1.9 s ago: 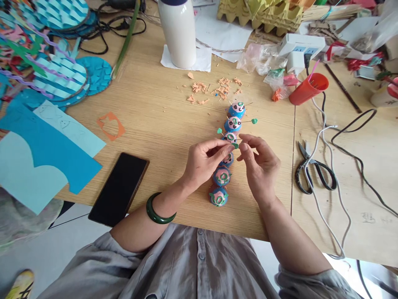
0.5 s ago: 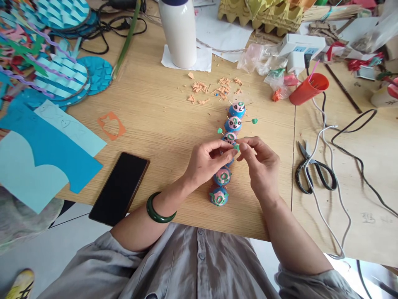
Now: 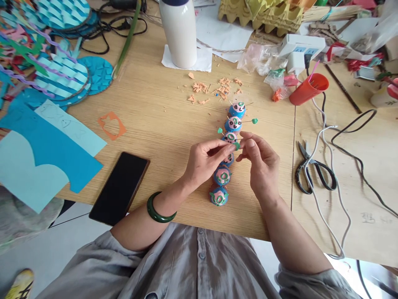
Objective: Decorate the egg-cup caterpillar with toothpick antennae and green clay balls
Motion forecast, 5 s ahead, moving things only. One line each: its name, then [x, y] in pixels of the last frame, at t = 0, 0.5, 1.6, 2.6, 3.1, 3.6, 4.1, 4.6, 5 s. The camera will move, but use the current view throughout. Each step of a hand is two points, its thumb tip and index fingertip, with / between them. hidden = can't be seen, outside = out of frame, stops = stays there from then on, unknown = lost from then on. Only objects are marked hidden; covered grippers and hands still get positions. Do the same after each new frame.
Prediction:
small green clay piece: [237, 145] [235, 145] [236, 145] [224, 133] [230, 116] [228, 114] [228, 119] stops
left hand: [240, 147]/[235, 151] [237, 142]/[234, 148] [235, 141]/[234, 145] [225, 130]/[221, 135] [230, 113]/[225, 119] [227, 113]/[225, 117] [226, 116]/[226, 121] stops
right hand: [244, 140]/[238, 139] [236, 144]/[237, 149] [235, 144]/[236, 150] [265, 134]/[254, 138] [269, 133]/[261, 134] [266, 133]/[259, 134] [264, 133]/[257, 134] stops

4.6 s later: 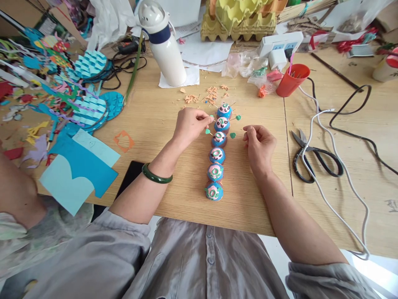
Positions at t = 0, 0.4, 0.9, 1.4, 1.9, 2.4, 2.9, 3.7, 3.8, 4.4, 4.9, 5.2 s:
clear plastic bag of green clay: [259, 76] [259, 76] [259, 76] [259, 76] [259, 76] [259, 76] [259, 76] [259, 76] [259, 76] [260, 63] [264, 121] hidden
left hand: [213, 118]/[210, 126] [214, 117]/[212, 124] [213, 118]/[214, 119] [214, 118]/[216, 116] [213, 120]/[214, 117] [213, 119]/[212, 117] [196, 104]/[199, 100] [194, 124]/[197, 117] [193, 124]/[197, 116] [192, 125]/[195, 115] [203, 120]/[215, 115] [260, 136]/[276, 137]
right hand: [249, 128]/[243, 130] [248, 128]/[242, 130] [248, 129]/[243, 131] [248, 129]/[242, 131] [248, 129]/[242, 131] [247, 129]/[242, 131] [248, 128]/[243, 130] [272, 82]/[268, 82] [261, 81]/[260, 79] [271, 58]/[268, 64] [281, 121]/[277, 128] [276, 133]/[274, 137]

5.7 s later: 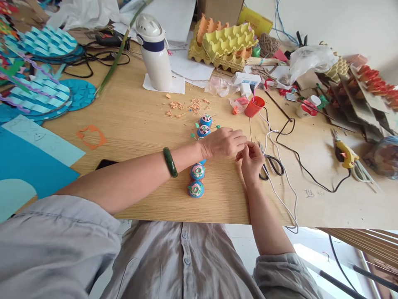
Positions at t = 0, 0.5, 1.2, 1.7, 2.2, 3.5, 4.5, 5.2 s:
left hand: [242, 142]/[238, 146] [237, 147]/[239, 151] [225, 150]/[230, 150] [222, 146]/[233, 146] [231, 145]/[228, 145] [234, 138]/[239, 137] [232, 138]/[237, 136] [226, 145]/[236, 130]
right hand: [244, 143]/[242, 146] [250, 144]/[246, 145] [237, 149]/[234, 152] [252, 141]/[246, 138] [242, 144]/[243, 143] [244, 145]/[245, 140] [241, 146]/[242, 141] [244, 142]/[240, 142]

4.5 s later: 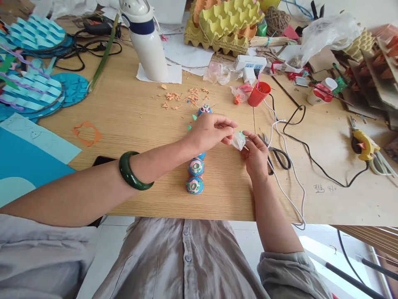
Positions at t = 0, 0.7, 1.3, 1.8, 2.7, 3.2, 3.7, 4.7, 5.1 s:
clear plastic bag of green clay: [239, 140] [235, 140] [235, 146] [238, 144] [240, 153] [235, 154] [237, 152] [235, 159] [237, 160]
left hand: [232, 130]/[238, 127] [226, 138]/[238, 121] [228, 140]/[238, 131] [233, 140]/[244, 133] [233, 160]/[246, 144] [227, 157]/[243, 145] [229, 150]/[237, 146] [234, 159]/[235, 168] [232, 158]/[227, 166]
right hand: [243, 138]/[244, 133] [247, 134]/[242, 134] [253, 132]/[249, 134] [244, 141]/[245, 150] [260, 150]/[258, 154] [251, 157]/[248, 152] [246, 159]/[244, 156] [233, 163]/[236, 161] [238, 162]/[241, 162]

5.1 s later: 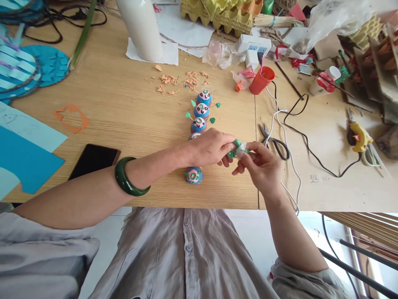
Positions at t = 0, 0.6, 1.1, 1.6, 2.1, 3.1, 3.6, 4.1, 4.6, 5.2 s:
clear plastic bag of green clay: [238, 149] [234, 143] [231, 143] [229, 141] [230, 143] [228, 149] [227, 148] [236, 87] [238, 74] [238, 74]
small green clay piece: hidden [251, 144] [249, 154] [246, 153] [244, 151] hidden hidden hidden hidden [219, 124]
left hand: [233, 147]/[228, 155] [226, 139]/[229, 144] [223, 140]/[228, 142] [221, 138]/[225, 141] [220, 139]/[226, 142] [234, 140]/[226, 150] [238, 127]/[223, 141] [205, 93]/[207, 78] [180, 103]/[185, 97] [215, 129]/[216, 117]
right hand: [239, 151]/[242, 152] [261, 139]/[252, 146] [248, 146]/[248, 146] [247, 147]/[243, 150] [245, 151]/[243, 146] [232, 149]/[231, 165] [236, 144]/[238, 162] [241, 87]/[238, 99] [237, 81]/[240, 85] [221, 114]/[221, 132]

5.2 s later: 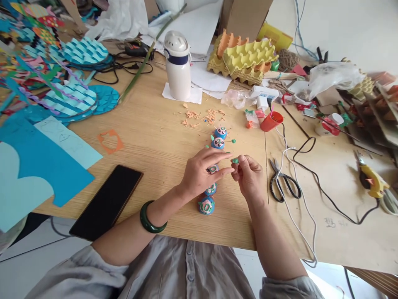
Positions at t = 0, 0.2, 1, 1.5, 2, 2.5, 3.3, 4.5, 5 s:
small green clay piece: [235, 161] [234, 162] [229, 165] [226, 163] stops
left hand: [233, 167]/[234, 156] [230, 162]/[230, 162] [225, 166]/[229, 159] [222, 163]/[226, 162] [224, 165]/[228, 159] [226, 166]/[228, 155] [223, 163]/[228, 158] stops
right hand: [239, 154]/[236, 167] [233, 157]/[227, 172] [233, 160]/[227, 169] [228, 162]/[223, 172] [228, 162]/[223, 169] [227, 161]/[224, 164] [228, 161]/[228, 162] stops

